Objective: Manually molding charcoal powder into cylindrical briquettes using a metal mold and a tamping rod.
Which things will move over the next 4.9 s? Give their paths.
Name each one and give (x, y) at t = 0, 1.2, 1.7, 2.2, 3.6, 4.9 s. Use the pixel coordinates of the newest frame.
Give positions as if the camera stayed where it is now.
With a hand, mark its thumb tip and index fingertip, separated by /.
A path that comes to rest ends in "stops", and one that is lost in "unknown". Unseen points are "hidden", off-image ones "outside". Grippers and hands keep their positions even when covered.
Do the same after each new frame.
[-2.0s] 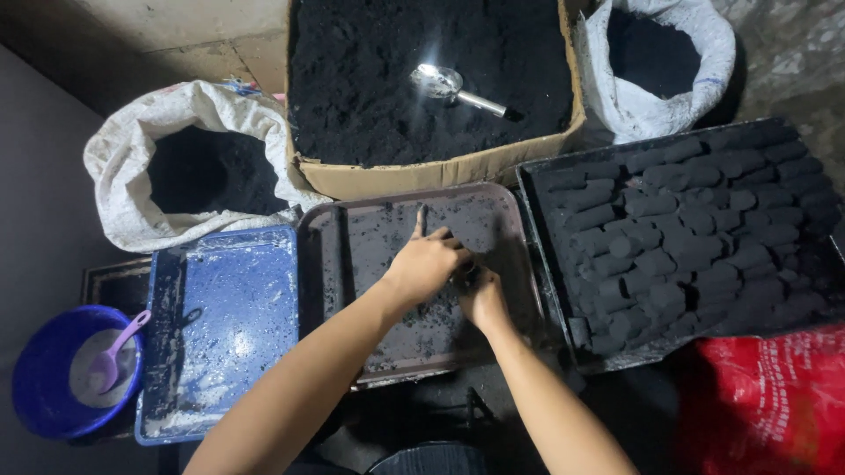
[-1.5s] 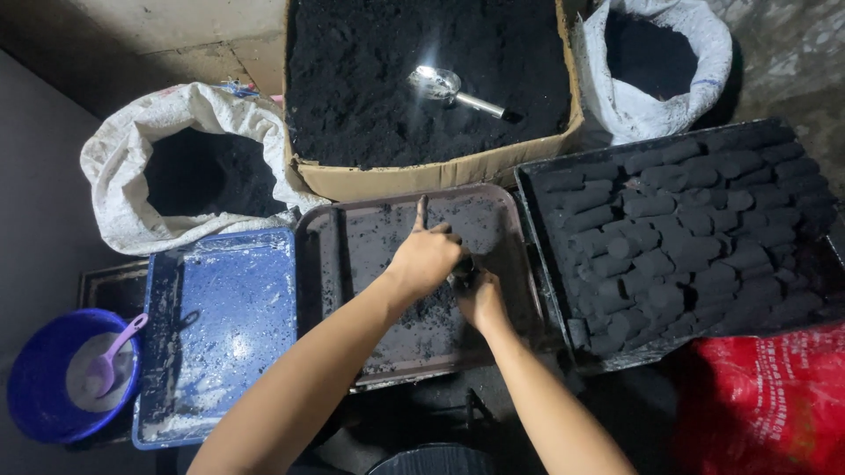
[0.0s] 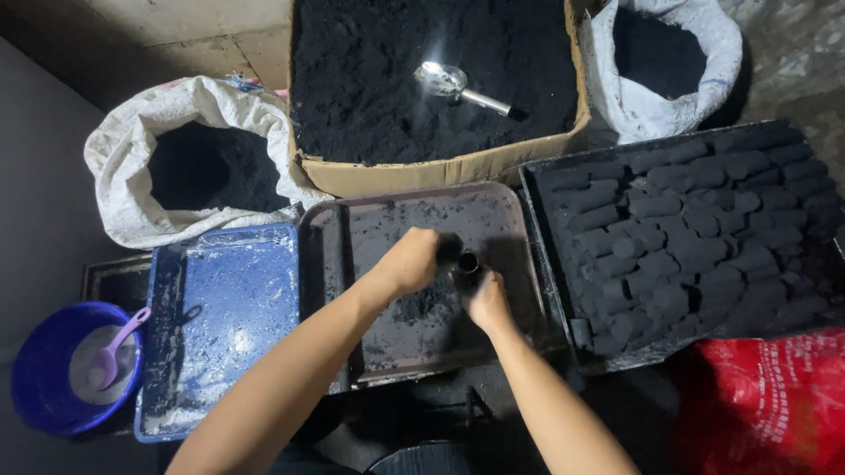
left hand: (439, 255)/(442, 260) (453, 319)/(393, 292) (426, 298)/(435, 275) (434, 265)/(443, 262) (452, 301)/(466, 246) (418, 270)/(427, 268)
right hand: (469, 282)/(473, 282) (454, 273)/(462, 275) (457, 272)/(461, 279) (461, 275)/(462, 277) (459, 268)/(464, 274) (465, 277)/(466, 282)

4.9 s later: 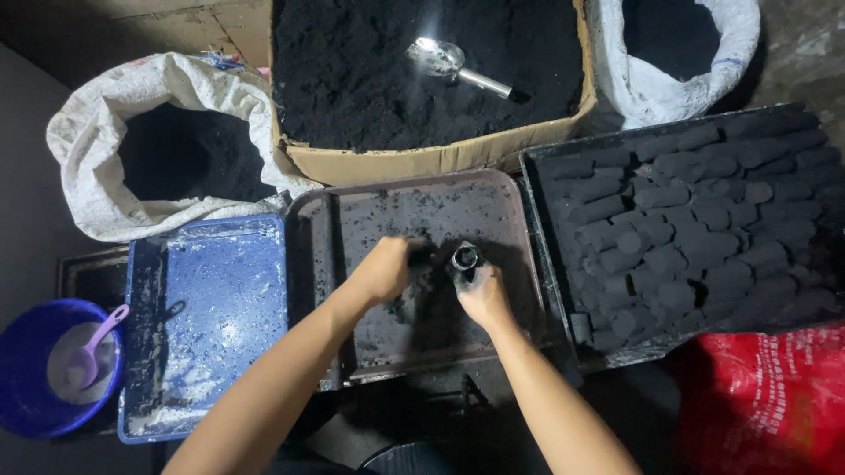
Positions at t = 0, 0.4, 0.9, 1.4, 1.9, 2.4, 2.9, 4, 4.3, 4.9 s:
left hand: (411, 266)/(422, 265) (452, 252)/(460, 255) (455, 254)/(463, 253) (468, 244)/(470, 236) (458, 247)/(456, 249) (465, 253)/(460, 250) (441, 268)/(472, 236) (436, 259)/(433, 236) (466, 288)/(461, 238) (473, 272)/(472, 254)
right hand: (461, 272)/(462, 277) (459, 269)/(465, 270) (464, 270)/(462, 272) (466, 287)/(468, 275) (457, 274)/(454, 284) (456, 266)/(460, 267) (463, 272)/(463, 275) (459, 272)/(463, 281) (468, 282)/(468, 282) (472, 231)/(466, 217)

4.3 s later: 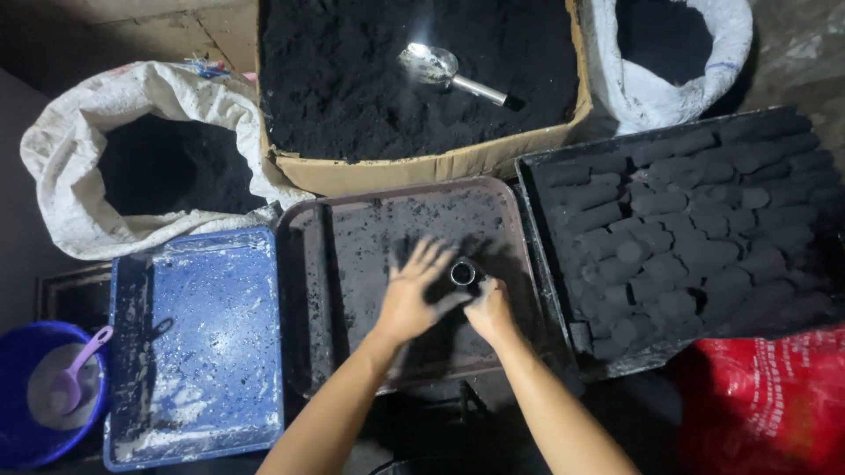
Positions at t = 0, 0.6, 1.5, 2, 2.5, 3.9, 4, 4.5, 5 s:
left hand: (466, 300)/(460, 249) (473, 286)/(472, 267) (468, 298)/(472, 269) (469, 293)/(473, 264) (466, 291)/(471, 270) (427, 280)/(426, 260) (429, 299)/(427, 265) (407, 298)/(416, 272) (427, 264)/(423, 269)
right hand: (467, 292)/(467, 291) (471, 240)/(464, 225) (452, 323)/(462, 312) (439, 312)/(453, 296) (427, 321)/(428, 311) (456, 280)/(463, 280) stops

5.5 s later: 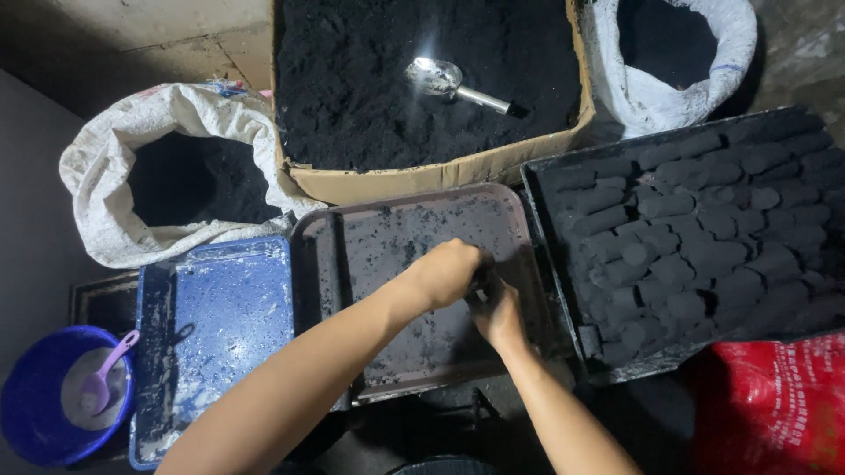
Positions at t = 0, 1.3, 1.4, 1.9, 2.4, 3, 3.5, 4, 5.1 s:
left hand: (468, 276)/(472, 276) (448, 306)/(446, 253) (456, 297)/(459, 257) (436, 315)/(440, 279) (440, 307)/(441, 294) (415, 312)/(432, 286) (456, 269)/(460, 269) (467, 274)/(474, 268) (465, 264)/(466, 265)

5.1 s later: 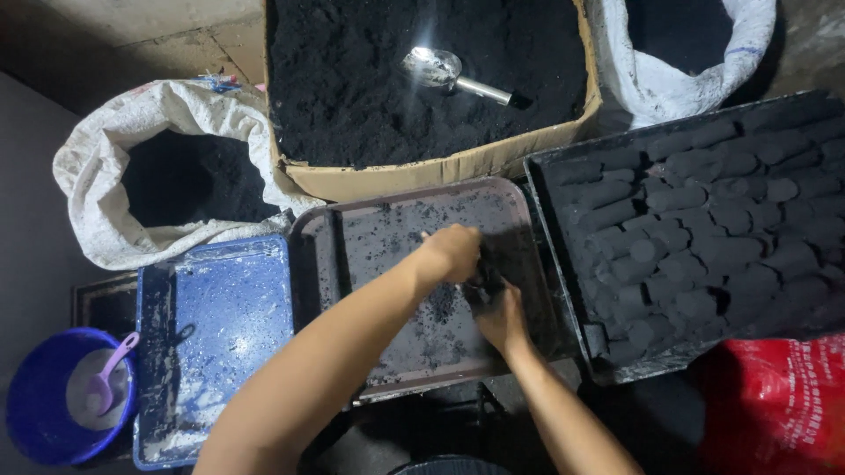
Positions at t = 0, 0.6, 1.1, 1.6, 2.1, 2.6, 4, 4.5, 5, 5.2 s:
cylindrical metal mold tube: (485, 280) (487, 286) (475, 281) (476, 280) (474, 279) (477, 282) (465, 285) (464, 288) (454, 292) (453, 290)
left hand: (466, 263)/(467, 263) (475, 265)/(477, 265) (460, 303)/(463, 265) (451, 329)/(418, 275) (424, 300)/(435, 276) (472, 278)/(478, 268) (468, 297)/(470, 276) (470, 302)/(468, 272) (461, 299)/(461, 273) (461, 300)/(461, 271)
right hand: (466, 285)/(467, 283) (471, 284)/(469, 283) (463, 282)/(468, 285) (467, 285)/(472, 288) (472, 289)/(474, 291) (471, 289)/(472, 291) (502, 312)/(499, 309) (484, 280)/(489, 273) (478, 270)/(482, 266) (480, 271)/(482, 266)

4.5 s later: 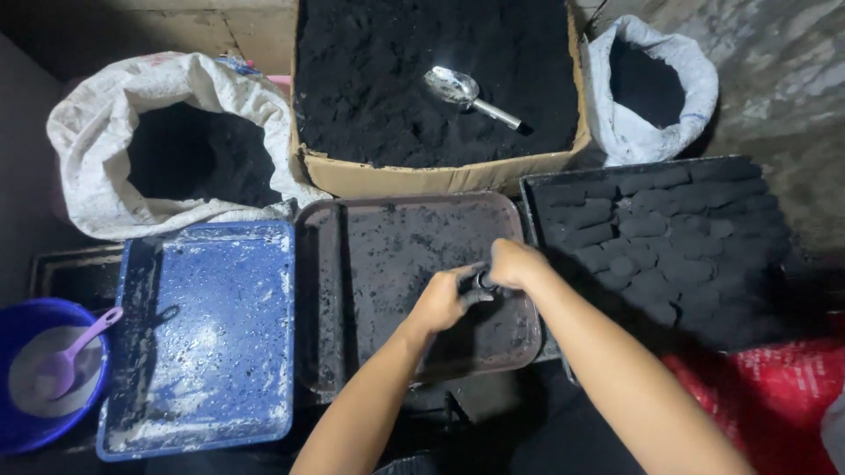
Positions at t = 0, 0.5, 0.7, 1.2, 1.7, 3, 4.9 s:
cylindrical metal mold tube: (483, 281) (468, 286) (469, 284) (480, 286) (478, 284) (479, 284) (508, 275)
long dark tamping rod: (331, 298) (331, 298) (331, 298) (331, 298) (335, 294) (582, 267) (545, 297)
left hand: (490, 293)/(487, 267) (475, 292)/(476, 269) (476, 293)/(477, 267) (487, 293)/(480, 271) (470, 300)/(475, 266) (476, 298)/(478, 267) (519, 269)/(503, 275)
right hand: (496, 277)/(496, 273) (486, 270)/(487, 268) (487, 271)/(488, 268) (361, 316)/(360, 321) (328, 372)/(333, 374) (666, 206)/(675, 258) (574, 274)/(605, 272)

